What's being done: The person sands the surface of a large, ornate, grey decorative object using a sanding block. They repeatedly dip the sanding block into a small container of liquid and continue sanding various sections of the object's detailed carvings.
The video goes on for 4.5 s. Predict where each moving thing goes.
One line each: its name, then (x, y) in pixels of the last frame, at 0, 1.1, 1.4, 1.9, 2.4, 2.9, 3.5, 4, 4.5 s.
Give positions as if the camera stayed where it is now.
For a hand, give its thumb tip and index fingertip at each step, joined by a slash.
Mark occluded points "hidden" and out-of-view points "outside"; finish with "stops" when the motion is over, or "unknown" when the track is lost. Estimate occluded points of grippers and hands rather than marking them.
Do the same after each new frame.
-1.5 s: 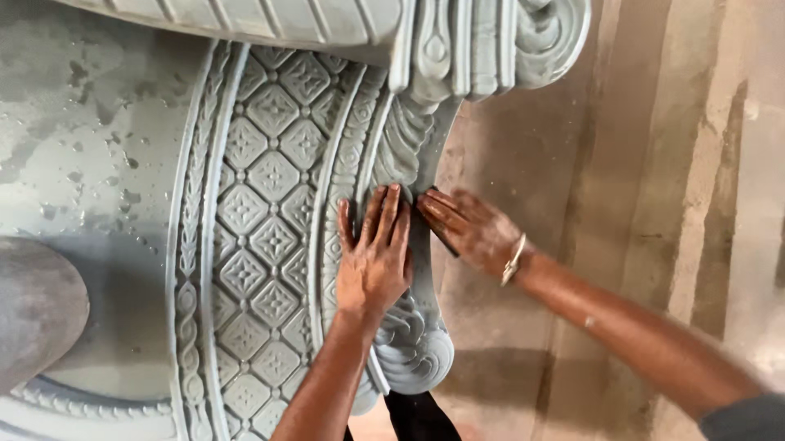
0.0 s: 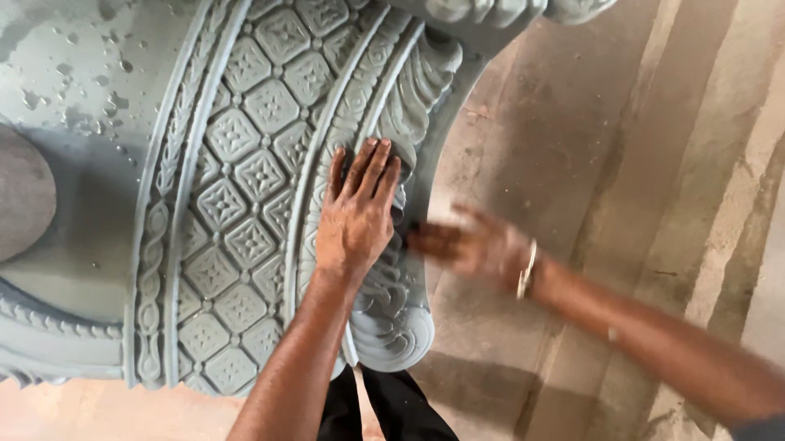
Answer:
small dark grey sanding block: (417, 238) (437, 213) (419, 194) (412, 257) (430, 138) (416, 225) (442, 145) (468, 66) (393, 265)
right hand: (446, 248)/(412, 236) (464, 247)/(434, 227) (455, 240)/(413, 222) (454, 265)/(407, 242) (458, 204)/(419, 171) (457, 248)/(415, 224) (463, 198)/(433, 169) (470, 129)/(452, 82) (428, 290)/(401, 249)

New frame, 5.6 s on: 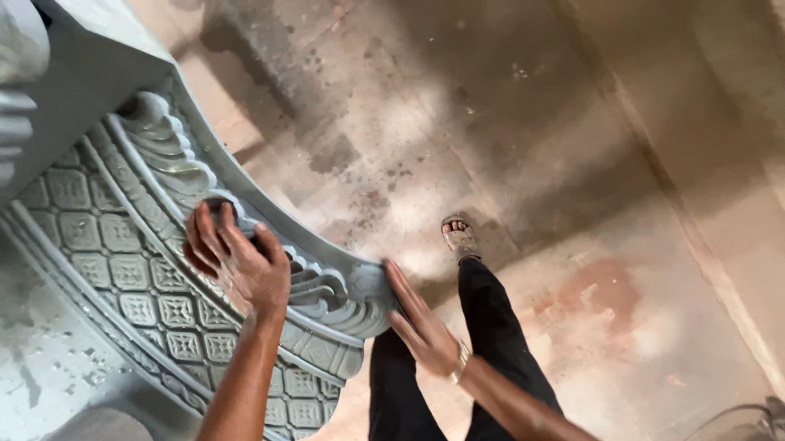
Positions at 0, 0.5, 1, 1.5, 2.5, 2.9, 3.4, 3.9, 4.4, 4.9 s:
small dark grey sanding block: (392, 294) (394, 305) (401, 303) (407, 300) hidden hidden hidden (383, 371) hidden hidden
left hand: (258, 223)/(225, 202) (364, 283)/(348, 241) (349, 273)/(334, 231) (342, 261)/(331, 223) (357, 264)/(355, 231) (363, 262)/(364, 230) (366, 261)/(366, 228) (365, 259)/(366, 226) (365, 256)/(368, 225) (364, 262)/(361, 224)
right hand: (387, 312)/(388, 265) (376, 333)/(398, 288) (366, 319)/(405, 277) (387, 327)/(409, 292) (378, 367)/(392, 325) (346, 347)/(382, 307) (345, 355)/(384, 330) (365, 392)/(382, 359) (330, 392)/(360, 355) (302, 421)/(349, 389)

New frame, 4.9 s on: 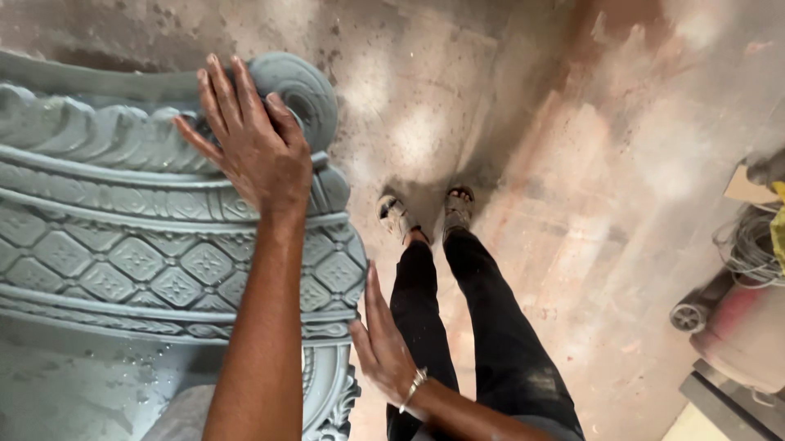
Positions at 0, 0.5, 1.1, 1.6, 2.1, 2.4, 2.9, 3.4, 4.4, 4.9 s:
small dark grey sanding block: hidden hidden hidden (338, 297) (336, 298) (335, 298) (343, 317) (354, 342) outside (384, 346)
left hand: (269, 99)/(236, 64) (296, 230)/(246, 199) (280, 225)/(228, 193) (275, 222)/(224, 187) (273, 222)/(220, 189) (274, 223)/(219, 189) (296, 225)/(234, 188) (353, 305)/(335, 271) (387, 374)/(356, 337) (368, 309)/(324, 261)
right hand: (348, 299)/(372, 245) (329, 302)/(362, 254) (317, 297)/(353, 250) (317, 313)/(349, 261) (317, 284)/(356, 240) (314, 319)/(347, 267) (357, 350)/(349, 310) (360, 348)/(339, 321) outside/(219, 436) (398, 345)/(375, 315)

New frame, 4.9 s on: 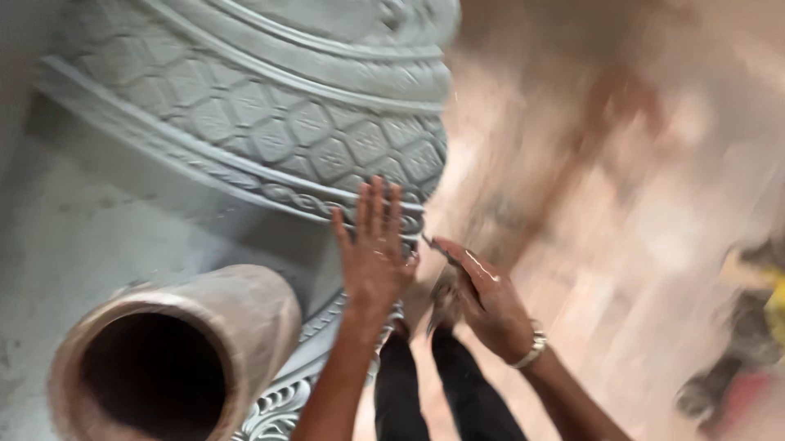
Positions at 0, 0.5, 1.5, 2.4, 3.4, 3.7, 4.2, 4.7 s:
small dark grey sanding block: (442, 272) (436, 272) (427, 273) hidden hidden hidden hidden (393, 307)
left hand: (417, 255)/(393, 190) (359, 268)/(350, 232) (401, 262)/(394, 223) unknown
right hand: (455, 273)/(438, 238) (367, 285)/(391, 256) (419, 267)/(408, 267) (350, 194)/(358, 189) (387, 284)/(409, 259) (392, 289)/(404, 257) (396, 298)/(426, 248) (394, 316)/(385, 284)

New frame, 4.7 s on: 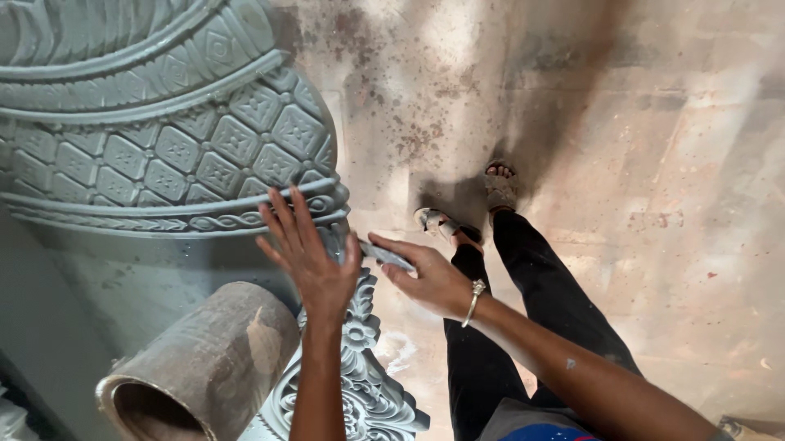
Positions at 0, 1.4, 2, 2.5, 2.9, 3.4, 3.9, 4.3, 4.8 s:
small dark grey sanding block: (385, 255) (368, 239) (360, 241) (422, 220) (358, 201) (367, 203) (359, 182) (357, 189) (425, 220)
left hand: (351, 233)/(291, 188) (343, 255)/(313, 229) (343, 249)/(308, 226) (362, 230)/(289, 195) (373, 225)/(293, 186) (360, 220)/(304, 184) (349, 205)/(302, 178) (344, 202)/(297, 177) (371, 210)/(289, 177)
right hand: (387, 264)/(371, 234) (357, 261)/(384, 232) (338, 259)/(368, 227) (423, 239)/(425, 203) (370, 236)/(375, 182) (377, 236)/(384, 183) (340, 212)/(375, 168) (338, 201)/(369, 154) (428, 241)/(410, 209)

